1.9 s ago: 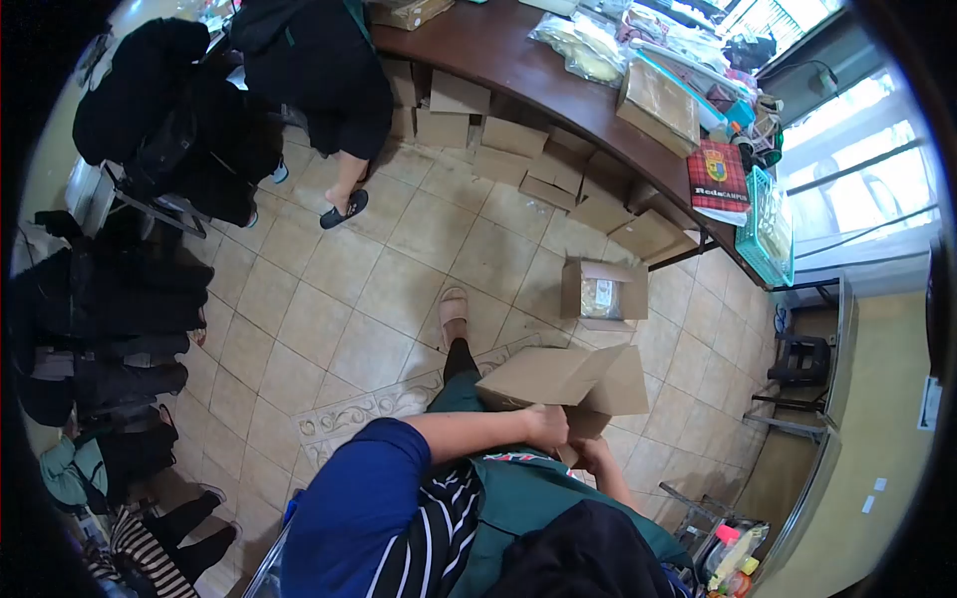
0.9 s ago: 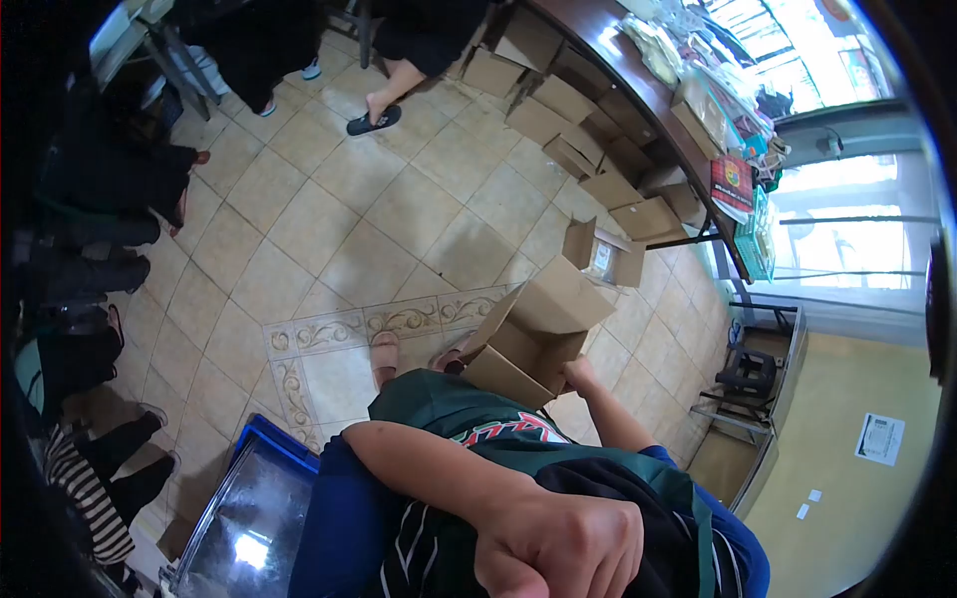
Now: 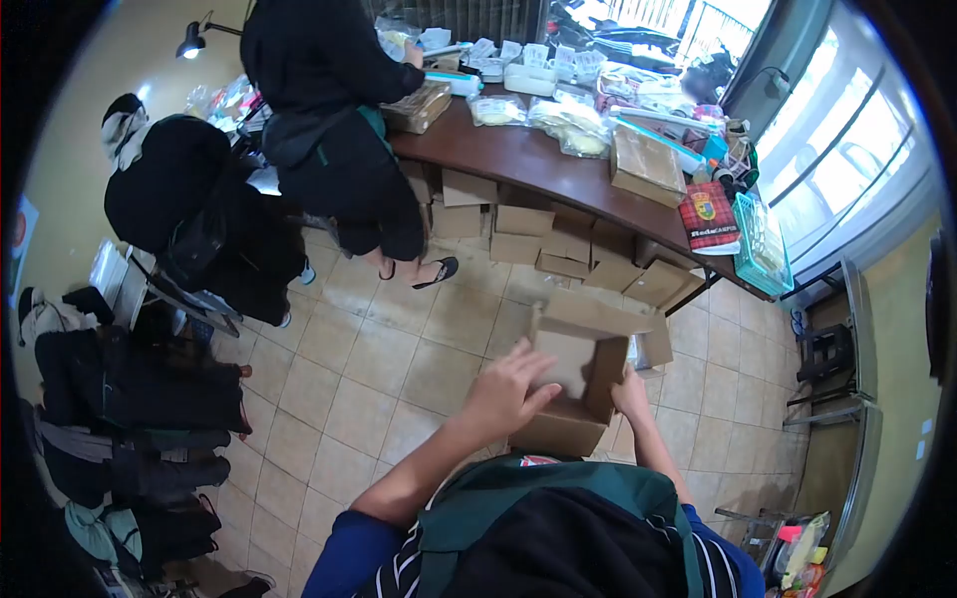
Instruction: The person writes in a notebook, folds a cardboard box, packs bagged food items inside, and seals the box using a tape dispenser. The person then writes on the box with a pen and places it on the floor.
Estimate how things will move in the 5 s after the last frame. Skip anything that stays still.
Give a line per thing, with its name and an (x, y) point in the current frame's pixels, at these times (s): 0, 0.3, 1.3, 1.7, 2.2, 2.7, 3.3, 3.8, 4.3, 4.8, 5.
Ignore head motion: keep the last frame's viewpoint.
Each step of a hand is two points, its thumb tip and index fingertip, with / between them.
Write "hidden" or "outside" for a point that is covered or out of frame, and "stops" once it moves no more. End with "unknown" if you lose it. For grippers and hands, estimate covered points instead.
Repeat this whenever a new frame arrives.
small brown cardboard box: (577, 371) (575, 288) (577, 117) (586, 113) (600, 132) (587, 123) (591, 119) (594, 128) (595, 120) (590, 113) (598, 112)
left hand: (559, 396)/(550, 372) (527, 288)/(498, 237) (546, 88)/(530, 67) (562, 65)/(559, 63) (567, 109)/(567, 95) (562, 128)/(573, 111) (569, 130)/(571, 117) (573, 132)/(576, 99) (572, 113)/(571, 89) (570, 119)/(563, 85) (577, 104)/(570, 82)
right hand: (613, 384)/(624, 365) (627, 293)/(628, 275) (633, 136)/(651, 135) (601, 141)/(603, 121) (639, 145)/(643, 143) (614, 154)/(605, 135) (610, 124)/(624, 109) (629, 165)/(618, 140) (626, 141)/(656, 128) (626, 128)/(633, 115) (638, 140)/(656, 132)

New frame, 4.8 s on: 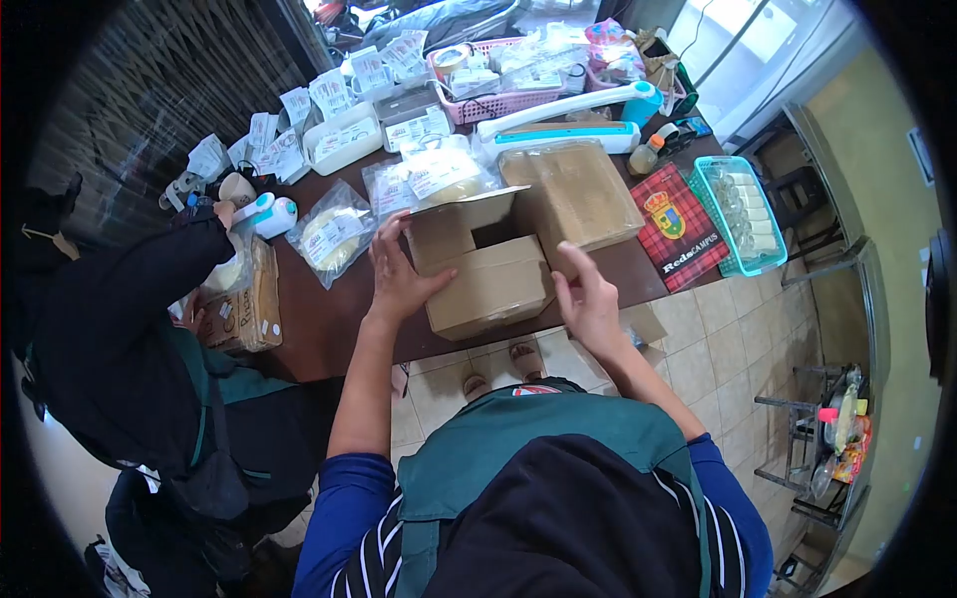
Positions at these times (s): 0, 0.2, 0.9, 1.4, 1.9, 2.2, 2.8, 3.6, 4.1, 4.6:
small brown cardboard box: (481, 266) (492, 249) (499, 268) (488, 278) (486, 283) (485, 284) (504, 276) (517, 274) stops
red plaid notebook: (676, 227) (676, 227) (676, 227) (676, 227) (676, 227) (676, 227) (671, 229) (670, 235) (659, 238) (670, 231)
left hand: (450, 271)/(403, 217) (448, 246)/(412, 209) (512, 345)/(501, 304) (441, 259)/(383, 204) (437, 314)/(439, 285) (475, 328)/(465, 272) (485, 324)/(463, 274) (492, 315)/(467, 268) stops
right hand: (558, 275)/(563, 245) (579, 264)/(602, 226) (577, 270)/(591, 229) (568, 326)/(537, 309) (547, 268)/(540, 232) (479, 296)/(462, 261) (688, 275)/(697, 277) (686, 292)/(692, 277) (696, 279)/(702, 281) (677, 272)/(677, 266)

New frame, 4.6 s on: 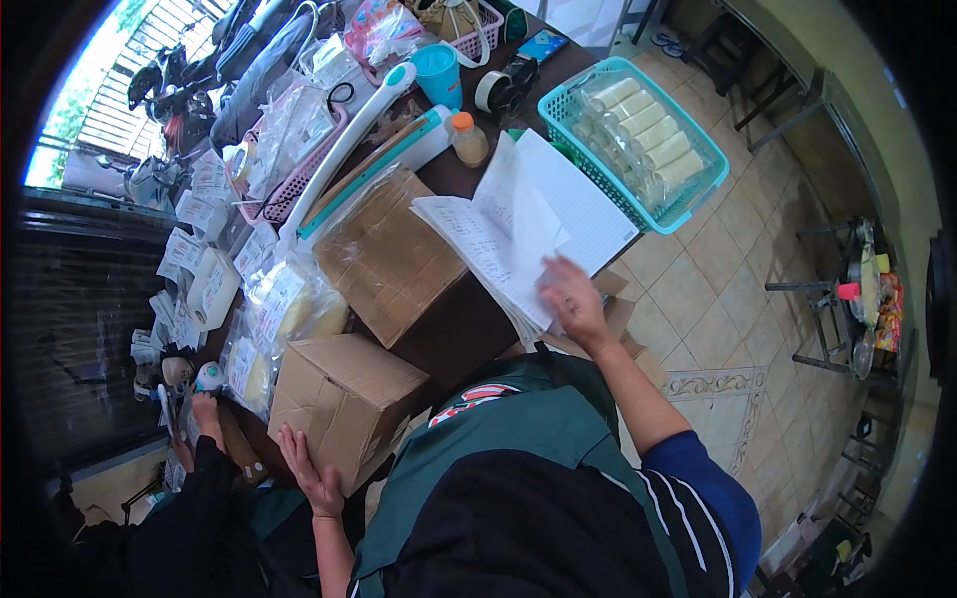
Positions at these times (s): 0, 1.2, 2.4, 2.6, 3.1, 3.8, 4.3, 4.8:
small brown cardboard box: (344, 404) (313, 411) (301, 438) (301, 436) (302, 441) stops
left hand: (332, 468)/(299, 432) (328, 458)/(298, 437) (327, 470)/(300, 449) stops
right hand: (547, 293)/(547, 281) (529, 249)/(535, 249) (263, 417)/(277, 424) (267, 412)/(279, 417) stops

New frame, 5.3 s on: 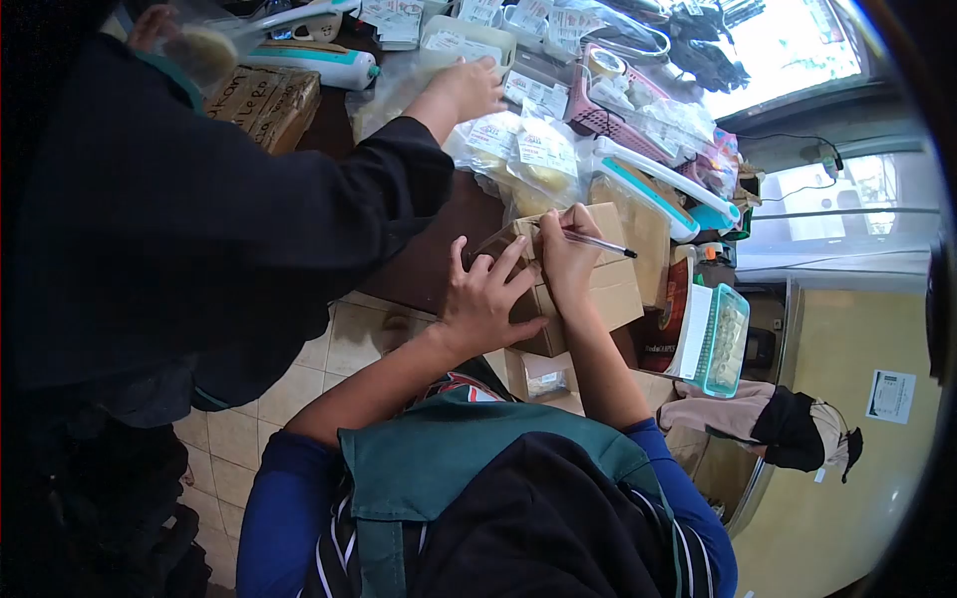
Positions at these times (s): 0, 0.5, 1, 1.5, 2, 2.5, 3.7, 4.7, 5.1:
ballpoint pen: (591, 241) (592, 241) (595, 241) (631, 235) (619, 256) (613, 261) (615, 261) (620, 262) (627, 257)
right hand: (548, 214)/(560, 234) (551, 214)/(561, 234) (552, 213)/(566, 234) (595, 199)/(601, 221) (579, 229)/(587, 252) (573, 234)/(586, 255) (578, 235)/(589, 256) (589, 232)/(596, 256) (591, 229)/(602, 252)

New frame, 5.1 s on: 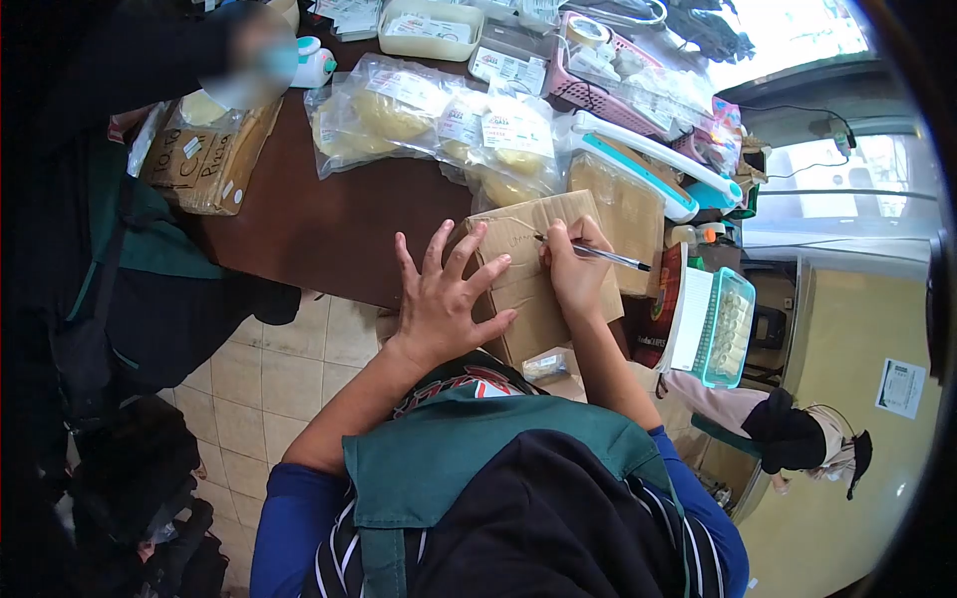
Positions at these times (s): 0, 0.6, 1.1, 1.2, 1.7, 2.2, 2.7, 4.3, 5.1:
ballpoint pen: (595, 253) (610, 247) (606, 250) (603, 250) (609, 249) (609, 250) (620, 248) stops
right hand: (553, 222)/(566, 248) (573, 217)/(580, 241) (568, 222)/(576, 245) (565, 220)/(576, 245) (569, 220)/(582, 246) (576, 220)/(583, 243) (585, 215)/(596, 242) stops

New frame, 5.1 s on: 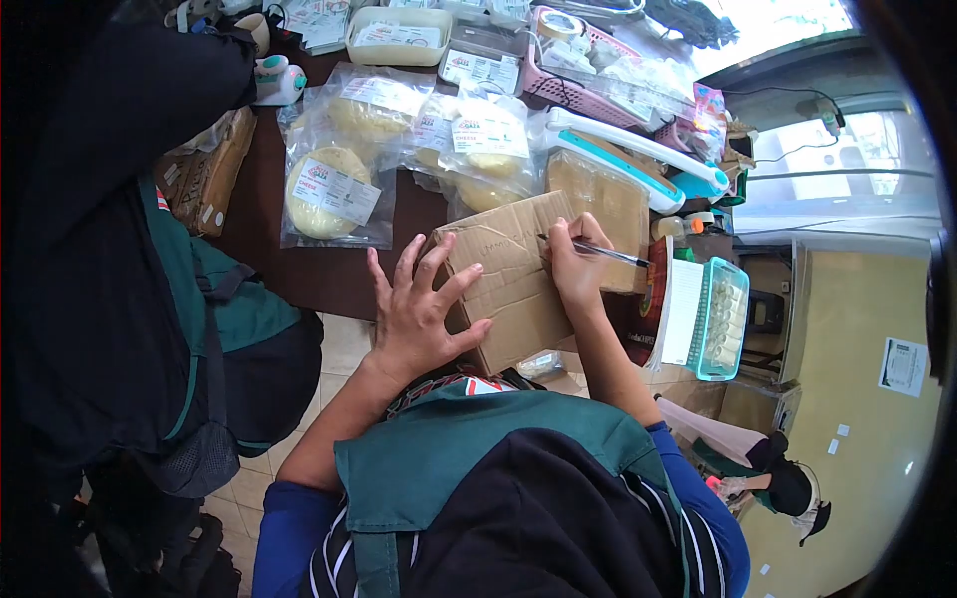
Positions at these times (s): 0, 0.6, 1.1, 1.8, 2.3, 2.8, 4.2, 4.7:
ballpoint pen: (595, 250) (598, 252) (606, 247) (609, 248) (614, 249) (619, 250) (611, 260) (571, 273)
right hand: (555, 222)/(569, 245) (561, 220)/(575, 245) (571, 218)/(583, 244) (574, 216)/(582, 241) unknown

